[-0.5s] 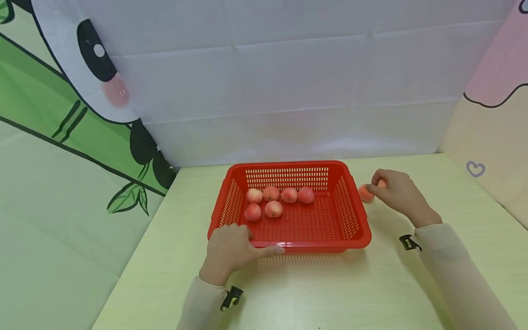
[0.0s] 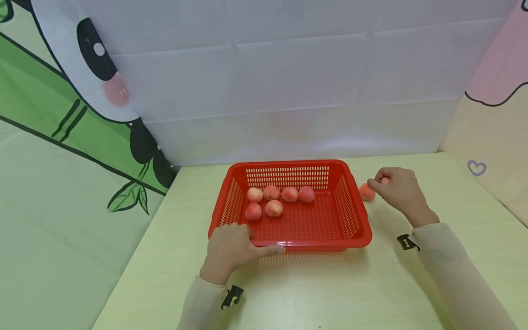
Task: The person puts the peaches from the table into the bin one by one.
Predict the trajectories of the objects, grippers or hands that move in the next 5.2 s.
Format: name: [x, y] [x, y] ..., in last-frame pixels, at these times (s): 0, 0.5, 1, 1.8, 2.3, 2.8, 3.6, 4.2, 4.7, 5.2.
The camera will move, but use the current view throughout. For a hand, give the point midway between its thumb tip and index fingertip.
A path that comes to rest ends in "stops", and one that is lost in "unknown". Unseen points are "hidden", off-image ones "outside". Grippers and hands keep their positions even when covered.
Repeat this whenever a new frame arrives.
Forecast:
small pink-orange peach: [386, 182] [386, 180] [381, 176] [347, 145] [303, 151] [284, 176] [289, 194] [291, 197] [291, 202] [292, 204]
right hand: [367, 185] [368, 184] [358, 176] [322, 146] [283, 154] [270, 179] [277, 196] [279, 200] [278, 205] [279, 206]

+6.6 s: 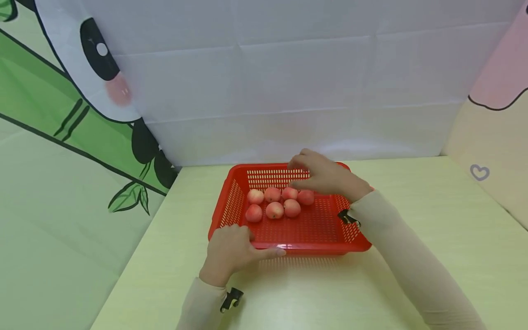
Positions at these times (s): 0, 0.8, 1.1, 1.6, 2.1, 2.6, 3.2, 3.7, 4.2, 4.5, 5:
small pink-orange peach: hidden [369, 195] [369, 195] [366, 197] [366, 199] [366, 201] [380, 186] [385, 165] [396, 173] [390, 182] [375, 185]
right hand: [285, 176] [364, 160] [360, 175] [349, 200] [347, 206] [350, 206] [366, 190] [368, 169] [367, 174] [360, 181] [345, 180]

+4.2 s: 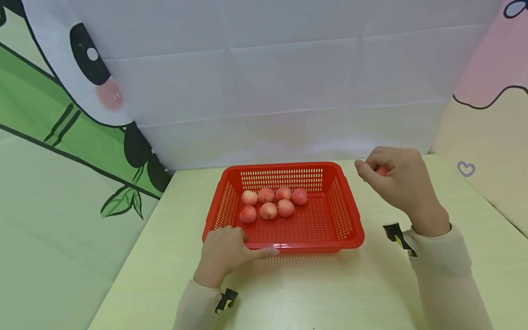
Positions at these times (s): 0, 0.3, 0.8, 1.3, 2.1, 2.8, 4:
small pink-orange peach: [382, 171] [376, 180] [362, 183] [317, 156] [285, 178] [292, 196] [305, 212]
right hand: [356, 172] [349, 180] [334, 179] [290, 159] [269, 185] [281, 200] [290, 213]

